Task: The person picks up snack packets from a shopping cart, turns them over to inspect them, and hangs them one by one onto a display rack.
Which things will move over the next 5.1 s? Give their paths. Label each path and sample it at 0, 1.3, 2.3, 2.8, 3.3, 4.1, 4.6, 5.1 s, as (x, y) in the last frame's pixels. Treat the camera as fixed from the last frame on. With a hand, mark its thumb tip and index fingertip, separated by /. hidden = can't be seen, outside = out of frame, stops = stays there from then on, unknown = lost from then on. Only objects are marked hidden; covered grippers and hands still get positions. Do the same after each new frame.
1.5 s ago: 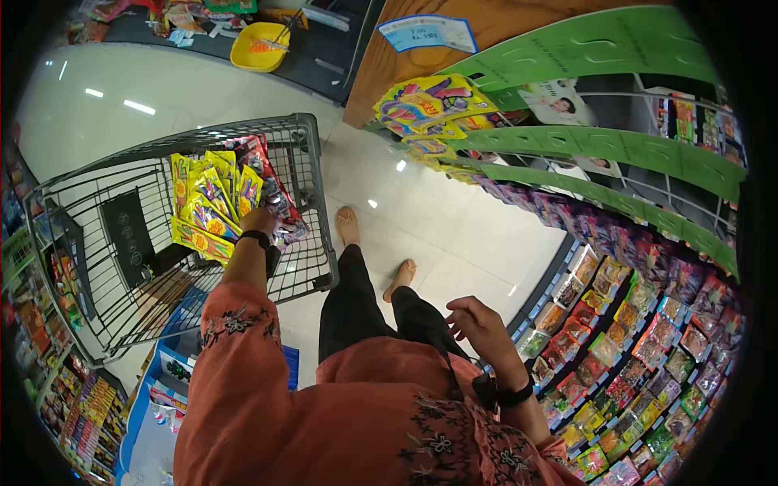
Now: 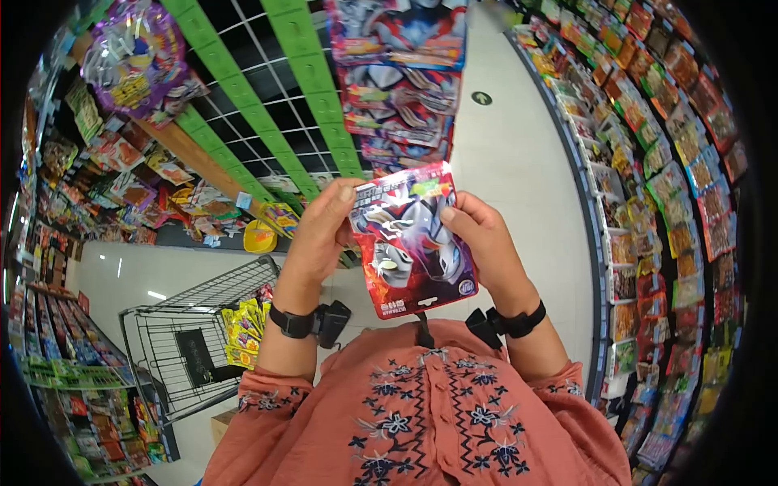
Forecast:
red Ultraman snack packet: (412, 241) (432, 208) outside outside outside outside stops
left hand: (345, 187)/(369, 188) (368, 208)/(381, 194) outside unknown
right hand: (444, 211)/(435, 215) (493, 176)/(460, 171) outside unknown

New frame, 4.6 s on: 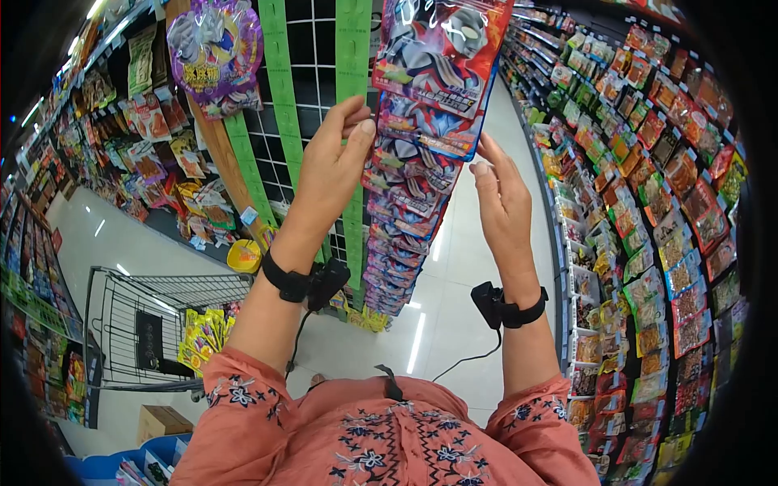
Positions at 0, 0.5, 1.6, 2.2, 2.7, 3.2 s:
left hand: (371, 121)/(362, 99) (334, 301)/(330, 295) (234, 356)/(233, 358) (199, 347)/(198, 349) (213, 364)/(217, 366) (211, 374)/(213, 367)
right hand: (480, 165)/(482, 139) (437, 300)/(432, 303) (327, 343)/(324, 345) (288, 341)/(288, 344) (288, 360)/(288, 362) (281, 369)/(284, 371)

